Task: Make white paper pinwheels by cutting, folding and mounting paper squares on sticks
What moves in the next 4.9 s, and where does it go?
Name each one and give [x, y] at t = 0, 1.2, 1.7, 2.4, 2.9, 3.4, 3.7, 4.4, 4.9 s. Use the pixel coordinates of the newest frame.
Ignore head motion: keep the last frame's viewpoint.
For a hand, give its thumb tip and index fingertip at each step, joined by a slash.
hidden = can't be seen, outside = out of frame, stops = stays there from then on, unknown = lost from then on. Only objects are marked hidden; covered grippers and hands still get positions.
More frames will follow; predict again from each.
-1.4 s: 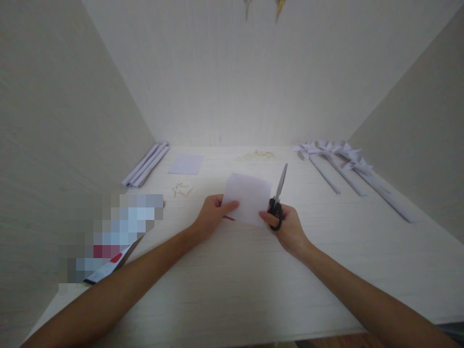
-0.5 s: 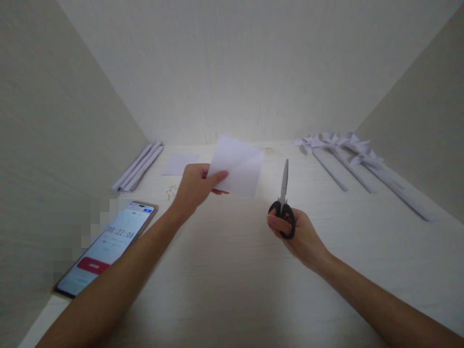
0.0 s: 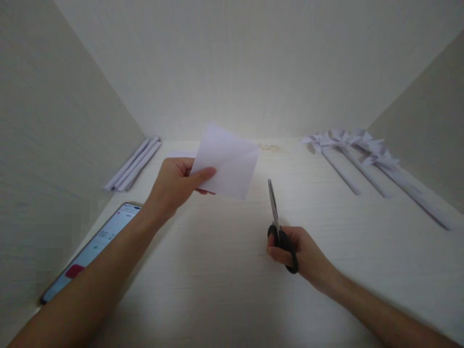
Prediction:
black-handled scissors: [277, 227] [267, 239] stops
right hand: [262, 251]/[272, 253] [260, 249]/[273, 263] stops

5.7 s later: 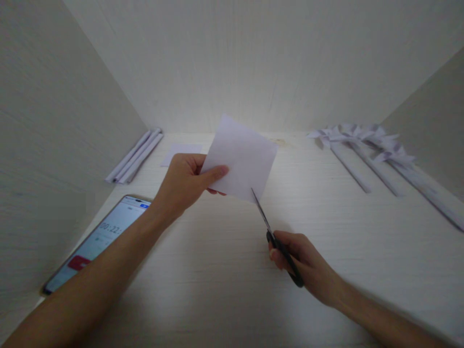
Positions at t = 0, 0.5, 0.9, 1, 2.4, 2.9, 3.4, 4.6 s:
white paper square: [240, 159] [240, 159] [240, 159] [240, 159] [247, 170] [246, 170] [249, 172] [251, 175]
left hand: [229, 169]/[227, 177] [229, 168]/[228, 177] [228, 169]/[228, 176] [228, 169]/[228, 176] [235, 178]/[234, 184] [236, 177]/[235, 184] [237, 180]/[236, 187] [240, 184]/[238, 192]

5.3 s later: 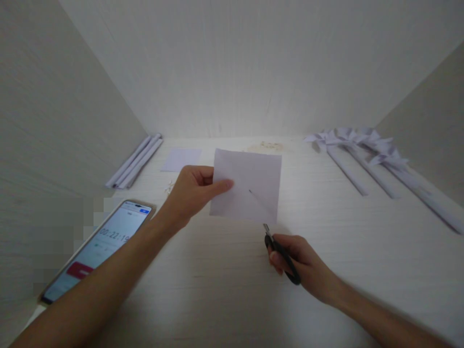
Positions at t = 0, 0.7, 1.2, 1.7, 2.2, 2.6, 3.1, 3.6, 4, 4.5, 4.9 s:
white paper square: [246, 185] [242, 177] [226, 158] [232, 166] stops
left hand: [235, 183]/[234, 180] [238, 195]/[232, 202] [232, 173]/[228, 169] [237, 181]/[235, 175] [237, 180]/[231, 168] [238, 180]/[233, 171] [238, 181]/[234, 172] [239, 181]/[236, 178] stops

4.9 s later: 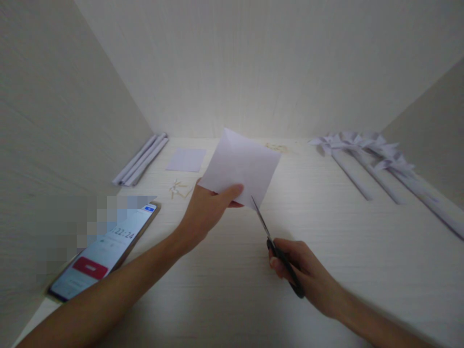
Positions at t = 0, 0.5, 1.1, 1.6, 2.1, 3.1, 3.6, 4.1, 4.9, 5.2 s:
white paper square: [240, 169] [241, 168] [240, 168] [240, 168] [239, 168] [250, 180] [249, 180] [251, 181] [252, 184] [260, 185]
left hand: [246, 183]/[241, 180] [245, 183]/[240, 176] [245, 182]/[241, 178] [245, 182]/[241, 179] [245, 182]/[238, 170] [255, 195]/[252, 195] [254, 195]/[251, 194] [256, 199]/[252, 200] [252, 193]/[248, 191] [242, 182]/[235, 190]
right hand: [265, 257]/[280, 271] [266, 257]/[281, 271] [266, 257]/[282, 273] [266, 255]/[282, 272] [266, 255]/[282, 273] [266, 253]/[279, 271] [266, 252]/[280, 271] [265, 252]/[279, 270] [267, 250]/[279, 269] [272, 247]/[280, 267]

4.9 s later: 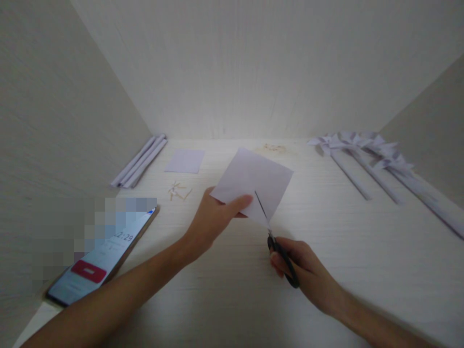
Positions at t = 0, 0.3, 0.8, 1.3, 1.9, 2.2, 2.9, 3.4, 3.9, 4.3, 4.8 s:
white paper square: [252, 185] [260, 186] [262, 184] [231, 163] [234, 166] stops
black-handled scissors: [272, 239] [277, 238] [280, 234] [276, 237] [270, 243] stops
left hand: [252, 194]/[249, 193] [242, 183]/[235, 191] [262, 208]/[261, 200] [244, 185]/[235, 167] [247, 185]/[238, 171] stops
right hand: [267, 252]/[280, 270] [273, 248]/[281, 268] [278, 246]/[281, 265] [272, 249]/[280, 267] [265, 259]/[279, 275] stops

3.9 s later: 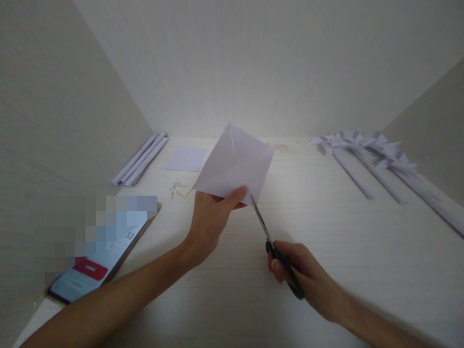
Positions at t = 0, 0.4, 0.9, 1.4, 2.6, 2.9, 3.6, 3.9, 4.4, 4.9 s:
white paper square: [236, 167] [235, 168] [235, 168] [235, 168] [243, 171] [241, 171] [249, 174] stops
left hand: [248, 187]/[239, 172] [249, 187]/[239, 172] [249, 186]/[237, 170] [249, 186]/[237, 171] [255, 191]/[247, 177] [252, 191]/[251, 190] [255, 197]/[254, 190] [255, 197]/[253, 188] [252, 191]/[249, 185] [251, 190]/[251, 188]

